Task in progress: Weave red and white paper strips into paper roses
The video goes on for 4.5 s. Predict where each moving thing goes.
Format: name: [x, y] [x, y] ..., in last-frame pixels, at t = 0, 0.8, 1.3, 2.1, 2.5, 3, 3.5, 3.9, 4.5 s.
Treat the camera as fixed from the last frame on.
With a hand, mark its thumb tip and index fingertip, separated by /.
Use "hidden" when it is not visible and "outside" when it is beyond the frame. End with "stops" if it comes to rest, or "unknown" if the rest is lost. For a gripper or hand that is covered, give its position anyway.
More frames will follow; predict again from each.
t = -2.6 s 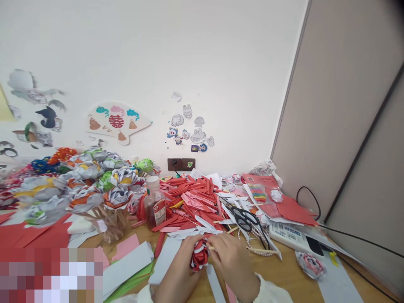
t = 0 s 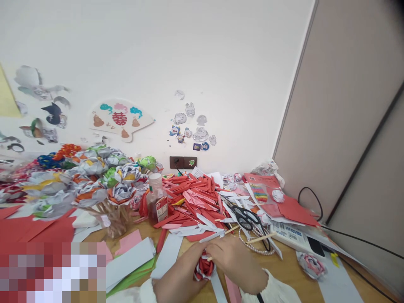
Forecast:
red and white woven paper rose: [205, 266] [198, 246] [199, 243] [200, 243] [199, 242] [198, 243] [197, 245] stops
thin wooden stick: [247, 243] [247, 255] [250, 256] [249, 256] [249, 256] [250, 257] [246, 247] stops
left hand: [204, 278]/[217, 245] [200, 255]/[199, 229] [199, 257]/[199, 231] [197, 259]/[203, 231] [197, 257]/[203, 231] [195, 258]/[202, 231] [188, 262]/[204, 230] [190, 265]/[206, 234] [199, 255]/[204, 233]
right hand: [208, 250]/[210, 257] [203, 249]/[204, 248] [210, 241]/[206, 243] [212, 240]/[208, 246] [211, 239]/[206, 241] [210, 238]/[206, 241] [209, 243]/[205, 247] stops

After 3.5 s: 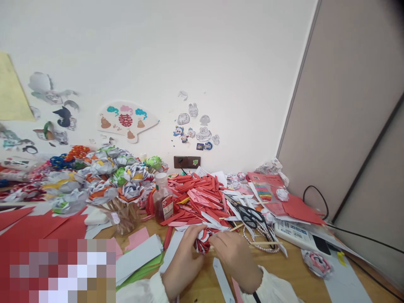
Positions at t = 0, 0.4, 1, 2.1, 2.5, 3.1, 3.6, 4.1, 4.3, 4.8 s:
left hand: [195, 258]/[209, 227] [196, 260]/[211, 231] [205, 252]/[209, 230] [201, 251]/[207, 227] [202, 252]/[208, 228] [203, 251]/[207, 228] [205, 252]/[208, 228] [205, 252]/[209, 229] [205, 251]/[207, 229] [208, 246]/[205, 229]

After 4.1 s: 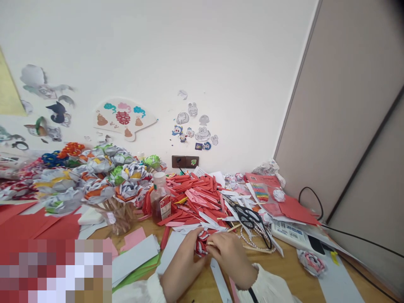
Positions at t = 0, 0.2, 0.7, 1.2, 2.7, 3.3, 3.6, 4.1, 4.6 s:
red and white woven paper rose: [202, 243] [201, 242] [200, 241] [201, 243] [200, 236] [202, 246] [202, 248] [203, 259] [203, 264]
thin wooden stick: [245, 247] [245, 248] [250, 246] [247, 252] [252, 245] [247, 238] [246, 239] stops
left hand: [203, 253]/[207, 230] [203, 252]/[205, 229] [206, 247]/[203, 229] [204, 251]/[205, 227] [201, 249]/[200, 223] [200, 257]/[209, 231] [203, 258]/[209, 233] [206, 273]/[214, 249] [206, 281]/[214, 255]
right hand: [208, 242]/[209, 249] [209, 244]/[207, 248] [211, 239]/[210, 238] [212, 241]/[207, 245] [220, 237]/[211, 233] [208, 245]/[210, 248] [210, 246]/[208, 247] [208, 251]/[208, 254] [203, 257]/[208, 260]

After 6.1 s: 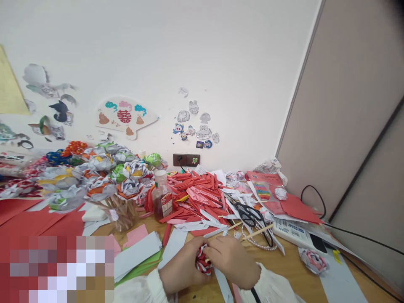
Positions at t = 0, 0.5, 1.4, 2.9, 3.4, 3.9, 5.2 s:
red and white woven paper rose: [203, 260] [203, 251] [203, 251] [202, 247] [204, 246] [204, 249] [206, 251]
thin wooden stick: [244, 240] [247, 239] [245, 239] [252, 244] stops
left hand: [209, 278]/[215, 250] [208, 266]/[212, 243] [207, 267]/[213, 244] [208, 256]/[209, 239] [205, 258]/[209, 226] [204, 255]/[214, 231] [202, 254]/[216, 230]
right hand: [205, 252]/[209, 257] [209, 250]/[208, 252] [207, 251]/[208, 253] [212, 246]/[208, 242] [217, 232]/[213, 233] [212, 236]/[209, 238] [212, 237]/[211, 241]

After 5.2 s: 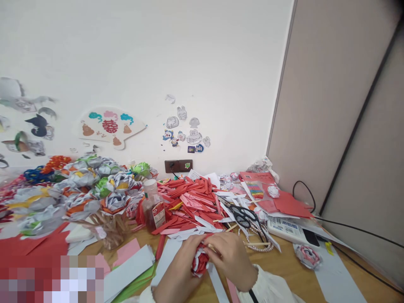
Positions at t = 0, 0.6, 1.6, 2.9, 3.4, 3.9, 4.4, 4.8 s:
red and white woven paper rose: [200, 261] [200, 260] [198, 251] [200, 252] [200, 251] [199, 245] stops
thin wooden stick: [246, 245] [244, 244] [248, 251] [246, 250] [247, 250] [253, 253] [250, 253] [249, 254]
left hand: [197, 263]/[209, 237] [199, 263]/[207, 236] [200, 262]/[199, 233] [196, 260]/[202, 234] [196, 260]/[202, 234] [197, 256]/[197, 230] [193, 256]/[195, 232] [191, 257]/[196, 232]
right hand: [206, 245]/[205, 249] [208, 247]/[202, 244] [209, 240]/[206, 241] [212, 240]/[204, 242] [213, 241]/[204, 242] [218, 235]/[210, 234] [210, 237]/[207, 239] [212, 240]/[207, 243]

